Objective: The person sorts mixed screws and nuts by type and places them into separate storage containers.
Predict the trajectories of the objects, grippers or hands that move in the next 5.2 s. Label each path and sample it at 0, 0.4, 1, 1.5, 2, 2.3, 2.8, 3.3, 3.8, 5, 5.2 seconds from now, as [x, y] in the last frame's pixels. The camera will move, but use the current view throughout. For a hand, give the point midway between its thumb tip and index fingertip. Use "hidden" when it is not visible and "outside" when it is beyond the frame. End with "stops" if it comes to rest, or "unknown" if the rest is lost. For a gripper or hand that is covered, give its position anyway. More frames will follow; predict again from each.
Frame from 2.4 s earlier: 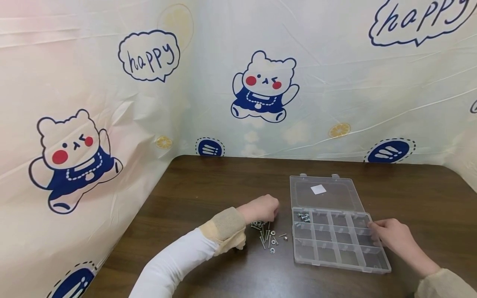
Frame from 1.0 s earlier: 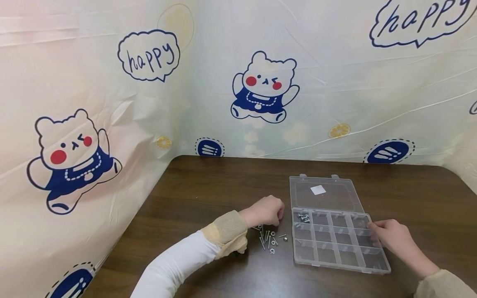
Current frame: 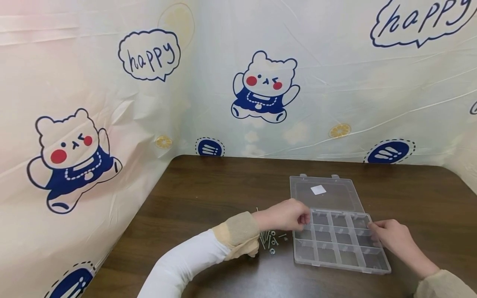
small silver screw: [304, 227] [307, 231] [310, 235] stops
long silver screw: [266, 236] [266, 236] [266, 236] [266, 236] [266, 236] [266, 236] [266, 236] [267, 236] [279, 224] [306, 231] [302, 233]
left hand: [296, 225] [297, 229] [286, 223] [270, 224] [256, 225] [256, 225] [254, 230] [255, 233] [267, 225] [300, 227] [298, 227]

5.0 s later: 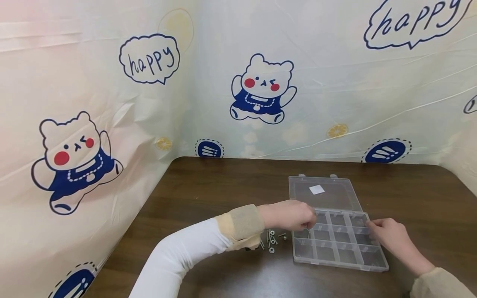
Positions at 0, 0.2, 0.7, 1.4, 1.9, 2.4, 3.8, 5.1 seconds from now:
long silver screw: [268, 239] [268, 239] [268, 239] [268, 239] [268, 239] [268, 239] [270, 239] [304, 229]
left hand: [298, 225] [296, 226] [280, 226] [261, 234] [258, 239] [259, 240] [259, 241] [292, 227]

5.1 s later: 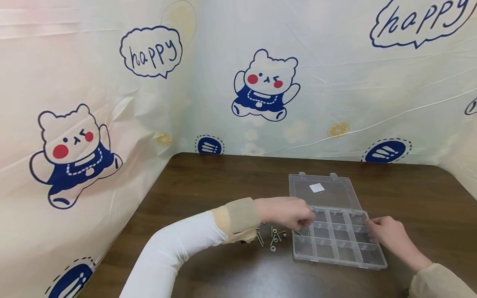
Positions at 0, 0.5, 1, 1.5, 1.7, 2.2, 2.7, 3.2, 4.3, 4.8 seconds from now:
long silver screw: [258, 208] [258, 208] [258, 208] [258, 208] [258, 208] [258, 208] [258, 209] [260, 211] [282, 202] [300, 215]
left hand: [293, 224] [300, 224] [297, 221] [284, 215] [277, 213] [263, 207] [252, 207] [250, 211] [272, 201] [289, 215]

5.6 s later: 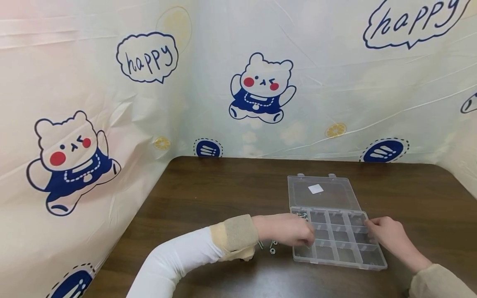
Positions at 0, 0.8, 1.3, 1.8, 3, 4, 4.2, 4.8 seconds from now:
long silver screw: [271, 246] [271, 246] [271, 246] [272, 244] [279, 233] [302, 232] [310, 239] [307, 250]
left hand: [300, 245] [282, 237] [268, 240] [267, 247] [272, 238] [294, 231] [300, 237] [297, 241]

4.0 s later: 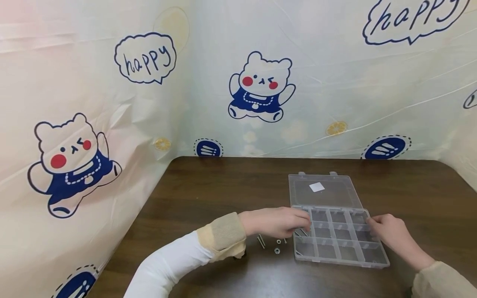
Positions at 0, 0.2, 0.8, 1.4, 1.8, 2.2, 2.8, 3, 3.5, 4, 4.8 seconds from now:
long silver screw: [303, 231] [311, 238] [308, 249] stops
long silver screw: [274, 233] [274, 233] [274, 233] [274, 233] [274, 233] [274, 233] [274, 231] [274, 231] [288, 227] [304, 231] [306, 233]
left hand: [295, 230] [300, 236] [298, 241] [282, 226] [275, 224] [269, 228] [266, 232] [266, 233] [280, 230] [298, 235] [301, 237]

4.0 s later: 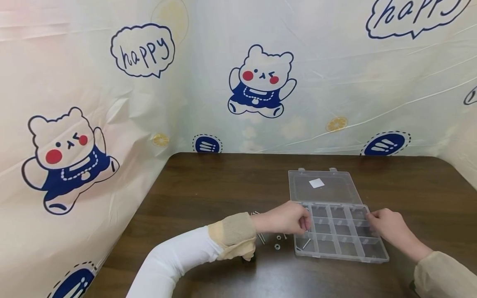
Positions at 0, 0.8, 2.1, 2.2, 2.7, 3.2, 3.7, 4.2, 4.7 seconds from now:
long silver screw: [262, 237] [262, 237] [262, 237] [262, 237] [265, 239] [266, 239] [273, 232] [291, 228] [307, 236]
left hand: [298, 231] [301, 233] [262, 234] [259, 234] [255, 235] [255, 237] [261, 231] [279, 226] [299, 234]

